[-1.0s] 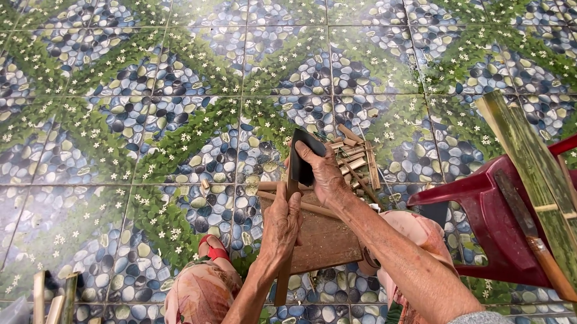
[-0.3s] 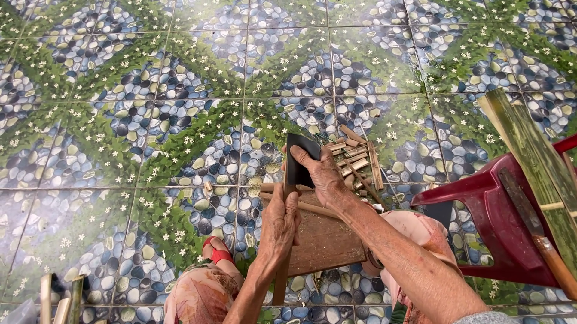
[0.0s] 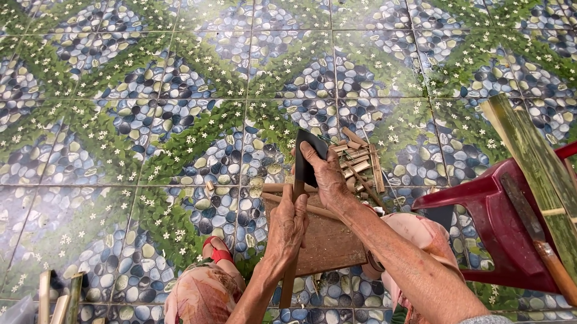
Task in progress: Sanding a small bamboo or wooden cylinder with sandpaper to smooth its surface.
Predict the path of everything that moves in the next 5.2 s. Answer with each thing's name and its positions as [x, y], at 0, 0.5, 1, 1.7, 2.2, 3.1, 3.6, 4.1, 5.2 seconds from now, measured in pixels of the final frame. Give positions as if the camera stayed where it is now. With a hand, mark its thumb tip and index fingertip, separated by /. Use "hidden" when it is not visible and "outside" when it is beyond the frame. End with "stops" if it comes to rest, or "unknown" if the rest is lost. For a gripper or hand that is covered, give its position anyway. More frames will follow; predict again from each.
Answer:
split brown bamboo strip: [293, 225] [284, 227] [279, 230] [278, 231] [277, 232] stops
folded black sandpaper: [310, 157] [304, 163] [300, 165] [305, 166] [308, 166] stops
left hand: [303, 196]/[306, 198] [296, 197]/[301, 199] [285, 196]/[296, 199] [286, 196]/[298, 201] [287, 197]/[300, 203] [286, 202]/[299, 208] [285, 203]/[299, 210] [286, 202]/[299, 208] [291, 206]/[300, 212]
right hand: [299, 139]/[292, 149] [283, 147]/[288, 153] [273, 151]/[283, 152] [276, 151]/[286, 149] [281, 152]/[286, 149] [291, 156]/[288, 154] [293, 159]/[289, 158] [292, 154]/[287, 155] [292, 152]/[289, 156]

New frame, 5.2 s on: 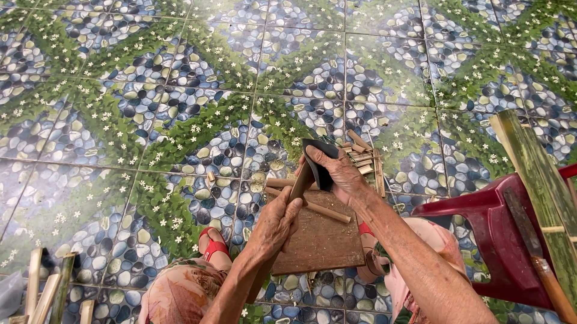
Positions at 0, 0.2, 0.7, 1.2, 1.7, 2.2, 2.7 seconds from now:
split brown bamboo strip: [279, 229] [277, 227] [277, 225] [264, 200] [270, 206] [274, 214] [262, 206]
left hand: [297, 201]/[305, 207] [292, 195]/[305, 203] [299, 202]/[291, 187] [275, 187]/[278, 168] [281, 189]/[288, 200] [288, 191]/[294, 207] [281, 190]/[284, 210]
right hand: [302, 147]/[298, 151] [299, 148]/[295, 147] [304, 147]/[307, 152] [310, 139]/[297, 144] [308, 144]/[307, 144] [301, 147]/[306, 142] [310, 154]/[296, 156]

